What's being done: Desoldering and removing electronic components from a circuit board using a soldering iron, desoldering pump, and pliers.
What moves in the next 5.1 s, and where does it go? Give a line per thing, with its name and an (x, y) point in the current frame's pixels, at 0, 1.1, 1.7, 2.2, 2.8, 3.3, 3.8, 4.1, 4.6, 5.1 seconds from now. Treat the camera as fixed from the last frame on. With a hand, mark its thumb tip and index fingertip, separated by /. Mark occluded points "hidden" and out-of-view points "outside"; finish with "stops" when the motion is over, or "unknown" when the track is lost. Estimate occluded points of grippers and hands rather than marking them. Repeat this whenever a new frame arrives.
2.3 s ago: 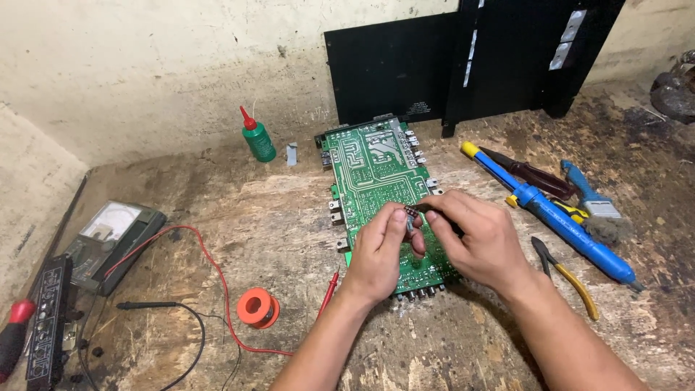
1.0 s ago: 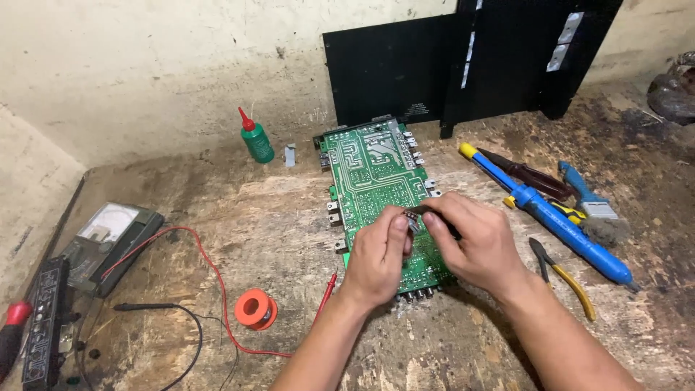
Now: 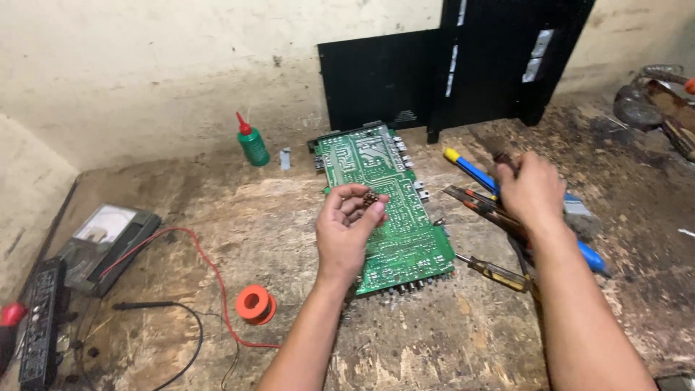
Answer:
small metal potentiometer: (369, 200) (350, 181) (353, 181) (355, 180) (354, 180) (352, 177) (354, 179) (351, 177) (336, 181) (393, 197)
dark-handled long-nose pliers: (503, 162) (383, 223) (382, 223) (384, 222) (383, 223) (379, 222) (380, 222) (380, 219) (479, 157) (500, 176)
left hand: (380, 204)/(364, 188) (339, 191)/(345, 172) (342, 191)/(347, 173) (343, 192)/(348, 174) (342, 192)/(348, 173) (339, 189)/(344, 171) (343, 190)/(348, 172) (340, 189)/(344, 172) (329, 185)/(334, 172) (391, 203)/(382, 196)
right hand: (499, 169)/(515, 171) (405, 221)/(403, 248) (401, 219)/(404, 246) (400, 220)/(403, 247) (403, 220)/(403, 246) (397, 220)/(397, 247) (398, 222)/(397, 249) (397, 220)/(400, 245) (467, 180)/(476, 193) (406, 217)/(403, 183)

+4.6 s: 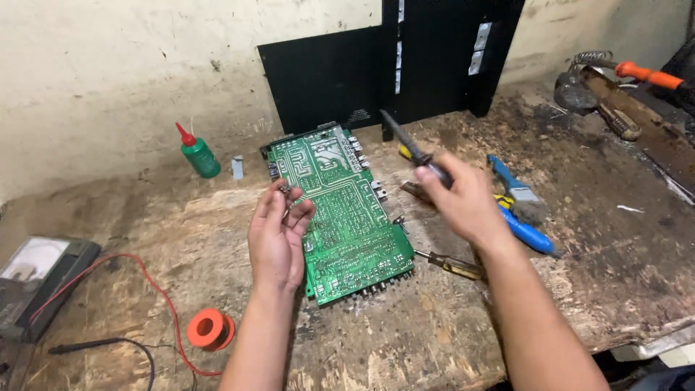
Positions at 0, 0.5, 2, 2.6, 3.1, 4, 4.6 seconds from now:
small metal potentiometer: (286, 192) (344, 205) (403, 175) (396, 191) (412, 173) hidden hidden
dark-handled long-nose pliers: (421, 159) (456, 168) stops
green circuit board: (339, 211) (339, 211) (332, 209) (330, 216) stops
left hand: (277, 197)/(283, 183) (342, 211)/(335, 204) (327, 203)/(309, 196) (326, 202)/(324, 191) (337, 219)/(327, 195) (359, 299)/(323, 224) (383, 265)/(334, 205)
right hand: (416, 180)/(427, 193) (358, 224)/(351, 190) (408, 175)/(392, 175) (403, 192)/(380, 186) (420, 173)/(393, 168) (439, 184)/(439, 167) (506, 242)/(504, 213)

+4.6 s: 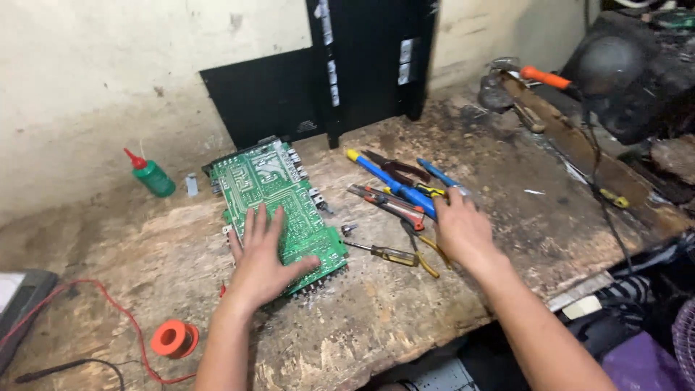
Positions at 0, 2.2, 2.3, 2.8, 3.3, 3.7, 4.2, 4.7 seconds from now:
blue and yellow desoldering pump: (402, 190) (247, 334) (252, 330) (152, 322) (143, 250) (131, 252) (140, 252) (144, 254)
orange-handled soldering iron: (533, 74) hidden (452, 136) (386, 202) (368, 235) (360, 243) (356, 253) (358, 257)
left hand: (327, 257)/(283, 209) (278, 323)/(264, 304) (280, 317)/(269, 299) (195, 289)/(192, 273) (137, 247)/(145, 218) (127, 248)/(152, 223) (109, 257)/(163, 229) (96, 271)/(160, 224)
right hand: (439, 228)/(437, 203) (469, 137)/(457, 138) (464, 143)/(452, 143) (398, 191)/(392, 196) (382, 222)/(369, 222) (372, 234)/(360, 231) (366, 248)/(355, 241) (368, 254)/(357, 245)

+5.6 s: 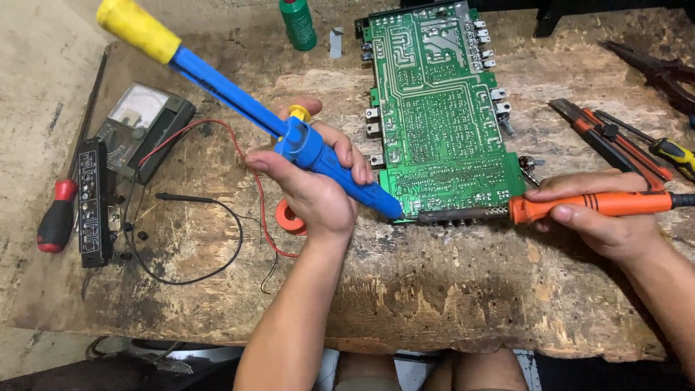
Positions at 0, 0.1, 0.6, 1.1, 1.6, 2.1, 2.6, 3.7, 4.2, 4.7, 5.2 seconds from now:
blue and yellow desoldering pump: (302, 147) (303, 148) (215, 179) (274, 213) (323, 207) (348, 202) (356, 206) (342, 201) (256, 194) (257, 165) (281, 173)
orange-handled soldering iron: (529, 210) (529, 210) (583, 181) (601, 144) (560, 184) (535, 204) (531, 204) stops
orange solder spool: (290, 217) (290, 217) (293, 216) (296, 215) (360, 233) (377, 230) (382, 233) (372, 221) (293, 212) stops
left hand: (252, 160)/(323, 112) (255, 167)/(324, 115) (166, 197)/(236, 147) (307, 229)/(257, 214) (360, 224)/(346, 207) (381, 222)/(352, 226) (387, 228)/(362, 230) (372, 218)/(352, 214) (287, 193)/(250, 180) (242, 166)/(255, 118) (248, 193)/(281, 134)
right hand: (552, 212)/(535, 192) (551, 214)/(534, 192) (624, 184)/(597, 166) (655, 147)/(619, 133) (602, 190)/(573, 167) (564, 202)/(548, 185) (558, 200)/(541, 185) stops

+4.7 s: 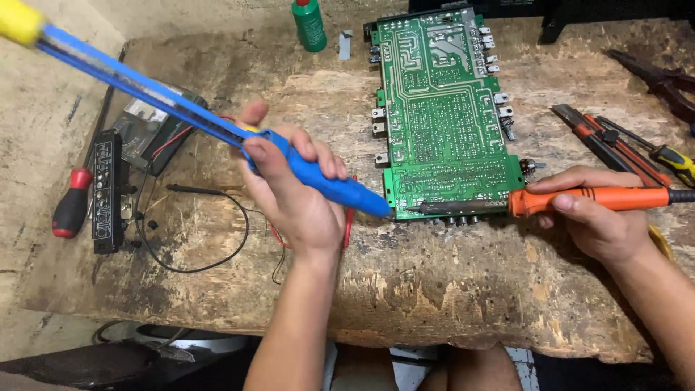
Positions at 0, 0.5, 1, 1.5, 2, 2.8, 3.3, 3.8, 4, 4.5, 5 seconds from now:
blue and yellow desoldering pump: (267, 153) (289, 164) (270, 170) outside (446, 361) (260, 178) (263, 181) (273, 181) (281, 188) (295, 194) (407, 353)
orange-handled soldering iron: (529, 203) (528, 202) (537, 197) (491, 313) (453, 312) (536, 185) (527, 188) (525, 189) (525, 190) (524, 190) (552, 187)
left hand: (254, 151)/(267, 110) (258, 179)/(290, 128) (238, 187)/(272, 148) outside/(400, 371) (435, 388)/(426, 353) (232, 205)/(268, 143) (236, 210)/(271, 146) (246, 211)/(278, 145) (259, 223)/(285, 149) (285, 219)/(304, 168) (419, 378)/(400, 332)
right hand: (554, 199)/(537, 186) (553, 199)/(537, 186) (572, 194)/(547, 182) (573, 366)/(496, 308) (542, 380)/(460, 339) (569, 178)/(547, 169) (556, 186)/(535, 174) (555, 186)/(534, 174) (556, 186)/(535, 174) (555, 186)/(535, 175) (616, 206)/(569, 184)

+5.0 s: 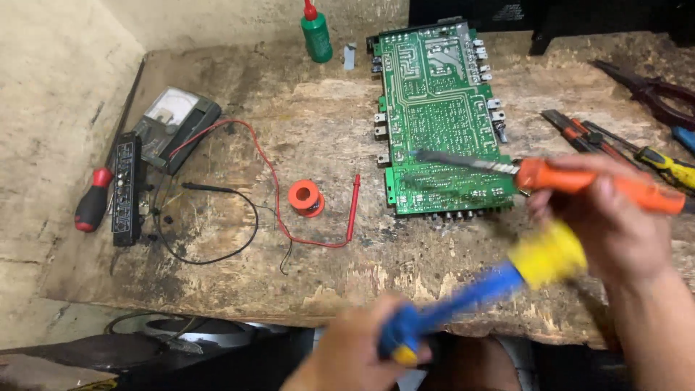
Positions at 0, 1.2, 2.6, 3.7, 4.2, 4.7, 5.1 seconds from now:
blue and yellow desoldering pump: (408, 329) (268, 178) (253, 190) (414, 342) (267, 177) (279, 186) (280, 188)
orange-handled soldering iron: (536, 175) (521, 186) (547, 176) (536, 208) (525, 216) stops
left hand: (419, 351)/(402, 311) (242, 209)/(271, 141) (229, 218)/(269, 161) (419, 371)/(417, 313) (244, 205)/(267, 143) (260, 212)/(283, 153) (261, 215)/(284, 154)
right hand: (591, 190)/(552, 172) (556, 178)/(533, 171) (587, 166)/(557, 162) (584, 230)/(546, 207) (563, 219)/(536, 202) stops

